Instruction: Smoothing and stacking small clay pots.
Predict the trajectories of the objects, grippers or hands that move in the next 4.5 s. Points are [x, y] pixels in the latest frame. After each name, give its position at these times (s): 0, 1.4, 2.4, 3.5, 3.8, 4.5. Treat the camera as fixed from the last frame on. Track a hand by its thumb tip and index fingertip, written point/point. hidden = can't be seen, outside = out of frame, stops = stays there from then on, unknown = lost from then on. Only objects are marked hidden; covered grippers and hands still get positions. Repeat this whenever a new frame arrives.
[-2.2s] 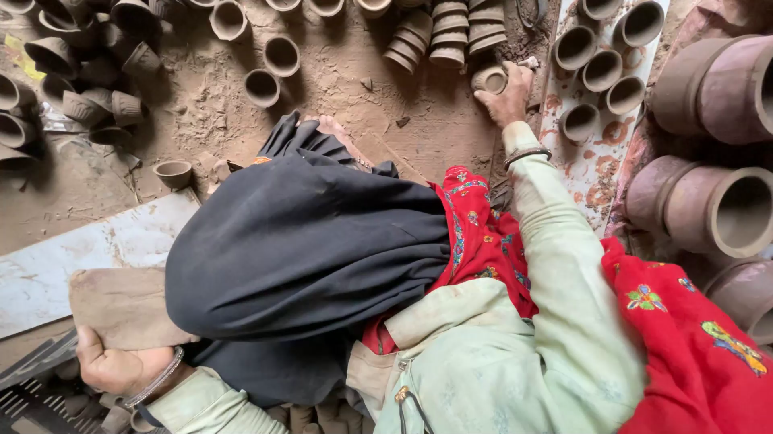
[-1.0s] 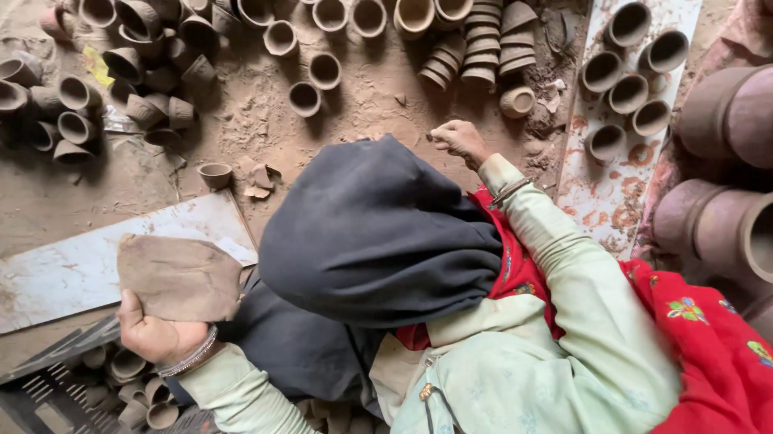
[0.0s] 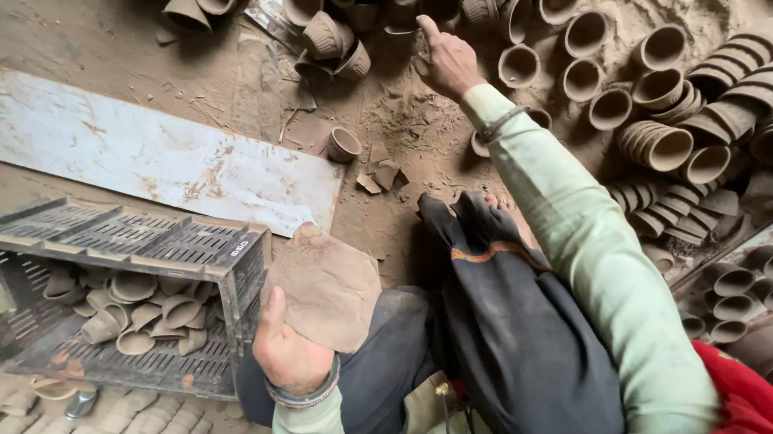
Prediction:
flat piece of sandpaper: [322, 289] [394, 230] [367, 213] [421, 233] [440, 219] [464, 236]
small ribbed clay pot: hidden [428, 210] [469, 227] [459, 222] [457, 211] hidden
left hand: [274, 292]/[290, 249] [378, 227]/[395, 204] [346, 223]/[351, 191] [489, 263]/[514, 225] [512, 273]/[536, 255] [517, 248]/[529, 207]
right hand: [416, 59]/[424, 21] [441, 183]/[426, 222] [442, 199]/[441, 248] [438, 197]/[423, 206] [445, 233]/[434, 227] [471, 237]/[451, 213]

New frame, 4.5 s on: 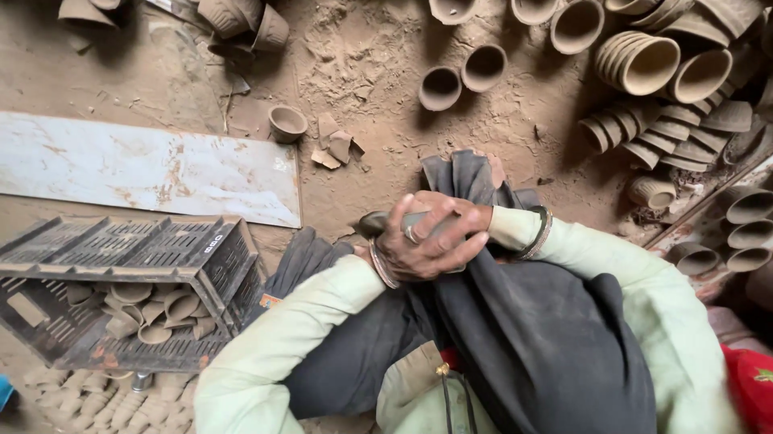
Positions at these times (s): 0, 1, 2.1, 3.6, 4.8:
flat piece of sandpaper: [396, 227] [407, 191] [411, 215] [412, 204] [385, 203]
left hand: [449, 230]/[450, 192] [421, 194]/[421, 154] [409, 176]/[402, 130] [442, 193]/[443, 161] [431, 233]/[438, 203]
right hand: [419, 223]/[400, 203] [414, 195]/[414, 188] [486, 203]/[465, 167] [401, 204]/[406, 197] [429, 174]/[405, 181]

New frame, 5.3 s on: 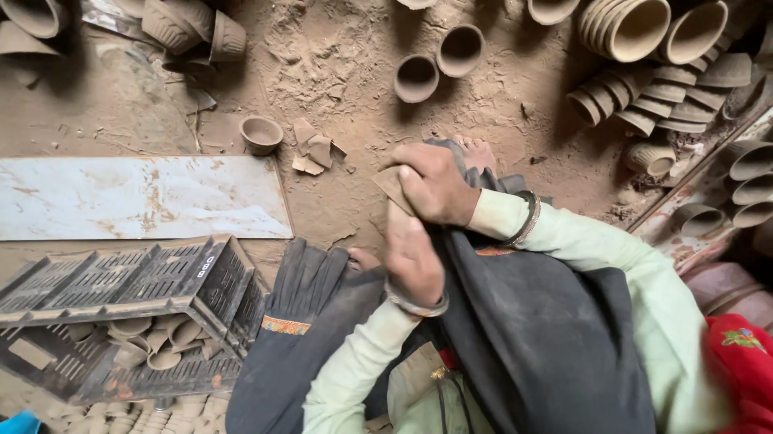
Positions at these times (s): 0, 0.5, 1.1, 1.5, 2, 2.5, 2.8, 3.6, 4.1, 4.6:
flat piece of sandpaper: [405, 223] [398, 217] [399, 241] [391, 239] [364, 219] [396, 239] [362, 200] [322, 239] [302, 230] [332, 201]
small ribbed clay pot: [396, 186] [409, 195] [403, 183] [394, 175] [395, 204] [401, 186] [409, 190] [406, 192] [371, 166] [339, 216]
left hand: [407, 217]/[394, 189] [427, 228]/[416, 204] [401, 233]/[401, 214] [402, 223]/[399, 204] [411, 229]/[411, 210] [404, 213]/[402, 185] [409, 227]/[417, 205] [292, 245]/[294, 212] [316, 229]/[288, 199] [299, 220]/[317, 193]
right hand: [402, 177]/[388, 170] [407, 178]/[394, 182] [408, 172]/[394, 167] [386, 176]/[385, 162] [393, 176]/[395, 187] [400, 165]/[389, 162] [405, 176]/[400, 176] [390, 162]/[377, 203] [378, 150]/[364, 144] [363, 217]/[333, 190]

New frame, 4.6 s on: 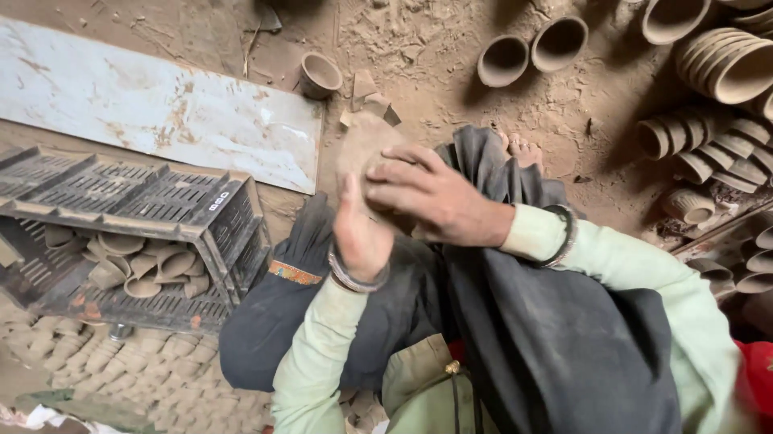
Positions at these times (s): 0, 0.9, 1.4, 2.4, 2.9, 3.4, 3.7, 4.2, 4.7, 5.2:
flat piece of sandpaper: [368, 163] [377, 186] [388, 182] [398, 181] [389, 198] [398, 229] [387, 261] [335, 410] [380, 404] [376, 366]
small ribbed clay pot: [389, 187] [442, 153] [444, 159] [427, 199] [432, 205] [447, 254] [460, 296] [495, 409] [439, 339] [393, 311]
left hand: [329, 176]/[351, 149] [369, 224]/[357, 195] [394, 200]/[397, 171] [409, 204]/[401, 151] [440, 221]/[428, 172] [442, 236]/[437, 194] [438, 267]/[435, 239] [353, 419]/[307, 397] [466, 400]/[458, 416] [450, 363]/[422, 357]
right hand: [412, 193]/[395, 157] [465, 123]/[429, 133] [465, 144]/[446, 144] [431, 238]/[404, 175] [423, 232]/[411, 196] [421, 237]/[404, 192] [425, 262]/[404, 211] [484, 414]/[437, 396] [420, 354]/[406, 332] [395, 318]/[375, 295]

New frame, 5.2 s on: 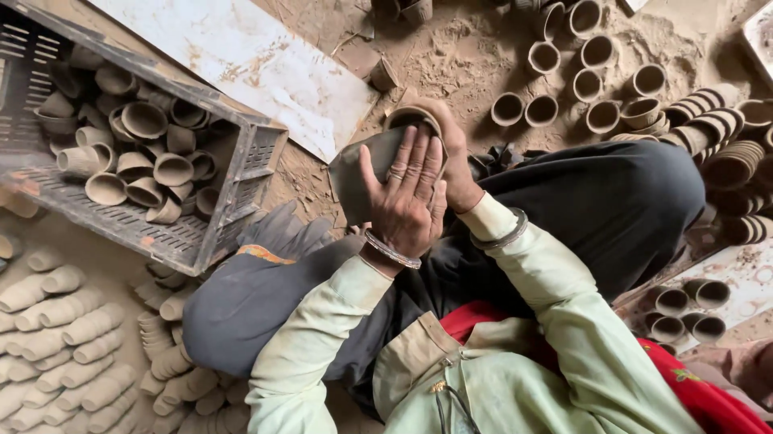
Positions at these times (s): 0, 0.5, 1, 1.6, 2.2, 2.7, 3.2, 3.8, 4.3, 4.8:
flat piece of sandpaper: [377, 172] [382, 154] [388, 175] [387, 156] [359, 159] [368, 172] [319, 126] [356, 151] [358, 142] [373, 156]
small ribbed clay pot: [413, 130] [418, 117] [424, 123] [424, 134] [413, 159] [407, 160] [402, 161] [403, 137] [397, 155] [396, 163]
left hand: [444, 179]/[438, 138] [444, 167]/[437, 123] [447, 179]/[443, 137] [411, 157]/[414, 112] [396, 178]/[389, 119] [433, 186]/[444, 142] [354, 123]/[353, 76] [331, 143]/[360, 110] [352, 151]/[367, 111] [431, 171]/[431, 120]
right hand: [411, 137]/[414, 101] [413, 127]/[418, 88] [418, 128]/[425, 91] [395, 150]/[409, 102] [397, 196]/[384, 127] [397, 186]/[387, 138] [387, 182]/[385, 133] [370, 172]/[401, 102] [369, 178]/[390, 121] [385, 169]/[387, 126]

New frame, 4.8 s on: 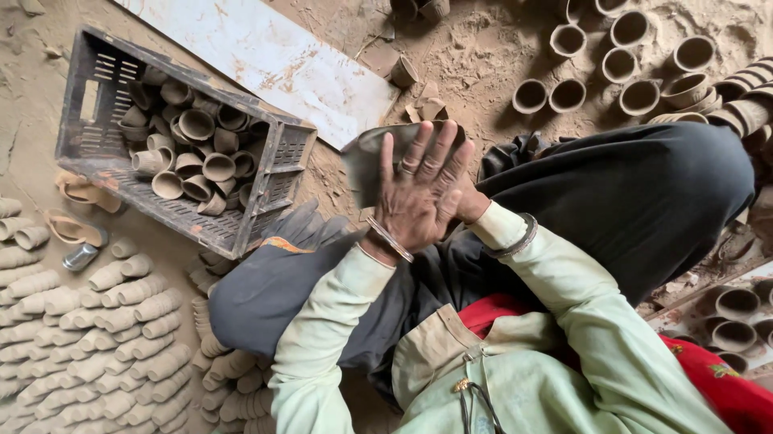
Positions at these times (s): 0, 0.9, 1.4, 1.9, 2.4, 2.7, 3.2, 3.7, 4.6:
flat piece of sandpaper: [393, 159] [353, 116] [347, 127] [399, 155] [380, 163] [358, 124] [374, 154] [369, 160] [364, 153]
small ribbed clay pot: [414, 165] [412, 178] [415, 158] [409, 173] [402, 186] [398, 195] [403, 153] [404, 146] [400, 136]
left hand: [448, 172]/[447, 124] [350, 114]/[350, 69] [357, 156]/[347, 99] [444, 188]/[446, 139] [413, 178]/[410, 125] [354, 121]/[353, 76] [343, 139]/[364, 98] [343, 142]/[356, 101] [344, 143]/[367, 104]
right hand: [405, 172]/[406, 131] [394, 195]/[397, 142] [392, 185]/[412, 123] [402, 178]/[403, 141] [404, 169]/[404, 133] [390, 201]/[390, 158] [410, 179]/[408, 116] [435, 123]/[412, 124] [409, 160]/[401, 128]

